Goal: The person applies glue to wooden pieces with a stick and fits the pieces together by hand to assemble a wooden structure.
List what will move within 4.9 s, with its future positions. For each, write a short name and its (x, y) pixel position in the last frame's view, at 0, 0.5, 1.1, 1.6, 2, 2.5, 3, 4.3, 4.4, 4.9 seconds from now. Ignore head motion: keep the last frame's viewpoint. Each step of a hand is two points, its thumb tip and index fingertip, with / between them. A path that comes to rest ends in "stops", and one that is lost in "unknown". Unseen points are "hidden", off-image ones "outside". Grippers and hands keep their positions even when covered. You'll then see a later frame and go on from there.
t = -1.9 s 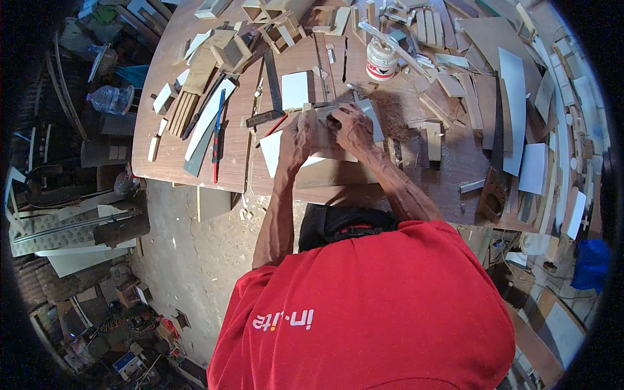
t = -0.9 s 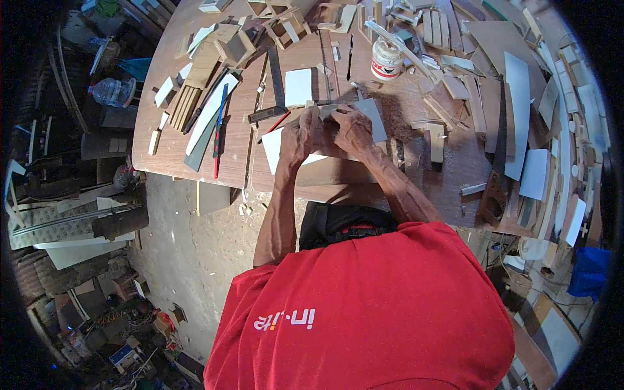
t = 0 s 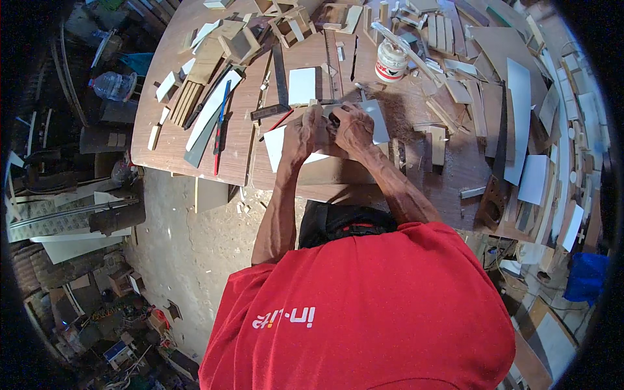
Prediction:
right hand: (338, 127)/(337, 119) (332, 123)/(335, 118) (329, 117)/(337, 116) (333, 117)/(337, 114) (340, 121)/(335, 109) (338, 122)/(337, 116) (331, 117)/(332, 113) (334, 120)/(335, 115) (340, 119)/(337, 113) (346, 114)/(341, 107)

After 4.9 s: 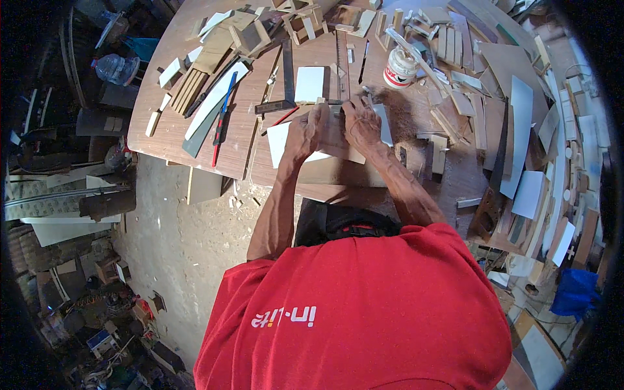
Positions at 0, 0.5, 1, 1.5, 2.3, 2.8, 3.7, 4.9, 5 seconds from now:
small glue stick: (342, 111) (362, 115) (365, 119) (378, 126) (385, 131) (383, 134) (382, 138) stops
left hand: (316, 107)/(321, 121) (317, 107)/(323, 118) (320, 109)/(318, 114) (353, 132)/(352, 115) (366, 139)/(366, 135) (372, 140)/(372, 136) (365, 148)/(368, 145) (370, 139)/(369, 140) (374, 139)/(373, 142)
right hand: (349, 117)/(345, 109) (362, 116)/(358, 112) (366, 119)/(361, 116) (379, 129)/(376, 111) (385, 135)/(383, 112) (388, 131)/(393, 113) (391, 143)/(382, 118) (386, 141)/(388, 134) (386, 140)/(388, 134)

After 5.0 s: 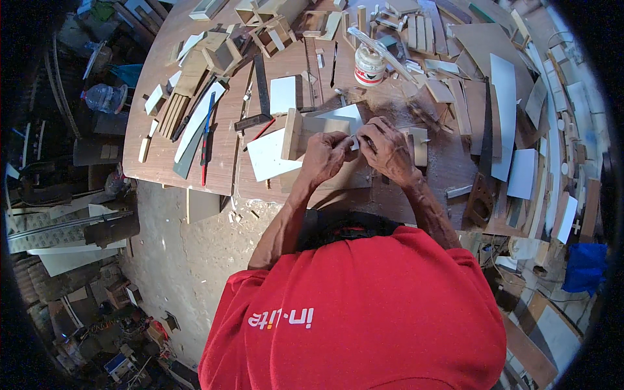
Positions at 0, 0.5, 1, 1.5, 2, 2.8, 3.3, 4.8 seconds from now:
small glue stick: (356, 140) (386, 125) (328, 117) (316, 113) (320, 114) (318, 111) (316, 110) hidden
left hand: (350, 140)/(350, 144) (365, 153)/(362, 155) (295, 139)/(277, 123) (304, 137)/(284, 121) (305, 140)/(298, 131) (303, 135)/(299, 127) (302, 133)/(298, 130) (305, 158)/(280, 132)
right hand: (362, 140)/(363, 133) (379, 120)/(376, 123) (328, 123)/(324, 117) (323, 126)/(315, 116) (318, 120)/(322, 115) (314, 118)/(321, 111) (321, 119)/(322, 110) (329, 167)/(324, 125)

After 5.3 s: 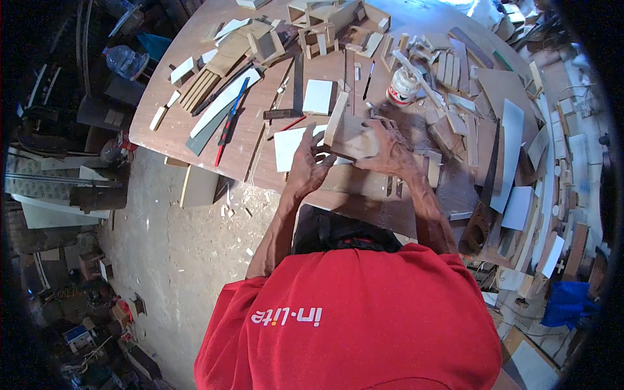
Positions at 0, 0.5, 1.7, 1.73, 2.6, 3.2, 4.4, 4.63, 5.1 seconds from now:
L-shaped wooden panel assembly: (351, 135) (366, 123) (344, 113) (344, 113) (340, 127) (338, 141) stops
left hand: (336, 157)/(316, 124) (345, 147)/(336, 119) (319, 134)/(317, 114) (319, 134)/(317, 114) (306, 137)/(312, 128) (330, 135)/(320, 112) (329, 138)/(327, 130) (327, 136)/(326, 129) (329, 137)/(330, 125)
right hand: (367, 160)/(371, 121) (380, 157)/(379, 113) (358, 145)/(360, 106) (359, 145)/(360, 107) (350, 157)/(361, 119) (338, 161)/(356, 133) (342, 121)/(352, 123) (344, 122)/(350, 127) (348, 124)/(352, 121)

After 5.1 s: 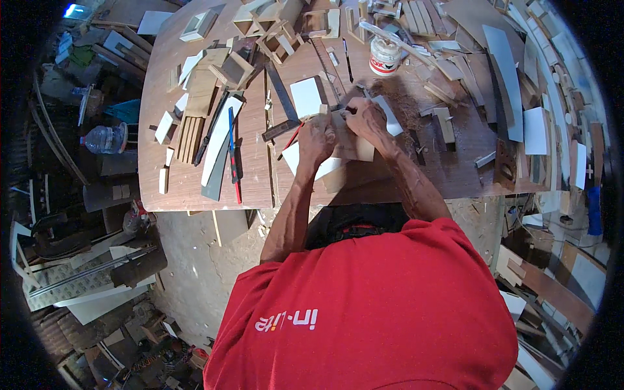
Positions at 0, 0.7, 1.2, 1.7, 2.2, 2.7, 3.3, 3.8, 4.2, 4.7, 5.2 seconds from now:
L-shaped wooden panel assembly: (344, 137) (344, 138) (342, 134) (345, 129) (349, 121) (343, 113) (339, 112) (345, 107) (348, 108) (338, 113) (332, 125)
left hand: (333, 133)/(329, 121) (329, 130)/(328, 124) (335, 134)/(332, 119) (302, 108)/(312, 112) (307, 97)/(322, 105) (318, 115)/(339, 111) (314, 114)/(335, 108) (317, 113)/(338, 108) (322, 114)/(339, 110) (317, 113)/(336, 108) (293, 135)/(293, 129)
right hand: (345, 112)/(348, 107) (346, 112)/(349, 109) (352, 157)/(350, 117) (363, 151)/(357, 102) (370, 140)/(361, 95) (366, 134)/(358, 90) (362, 131)/(353, 86) (366, 126)/(358, 85) (368, 123)/(360, 89) (362, 137)/(357, 84) (354, 146)/(346, 94)

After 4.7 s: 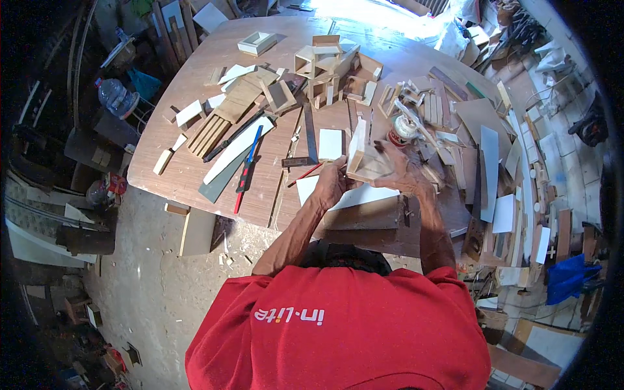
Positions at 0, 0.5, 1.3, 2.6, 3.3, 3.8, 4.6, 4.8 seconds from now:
L-shaped wooden panel assembly: (367, 160) (353, 170) (354, 180) (372, 194) stops
white-faced wooden block: (331, 143) (331, 143) (335, 145) (413, 154) (429, 191) (432, 194) (417, 209) (417, 212)
left hand: (344, 157)/(358, 159) (312, 169)/(311, 166) (324, 158)/(338, 124) (412, 173)/(399, 123) (413, 189)/(403, 161) (430, 212)/(426, 197) (426, 232)/(415, 206) (427, 235)/(416, 200)
right hand: (375, 185)/(381, 145) (360, 194)/(368, 151) (368, 190)/(383, 161) (419, 172)/(405, 159) (431, 195)/(437, 177) (438, 180)/(425, 169) (404, 198)/(397, 188) (407, 200)/(396, 193)

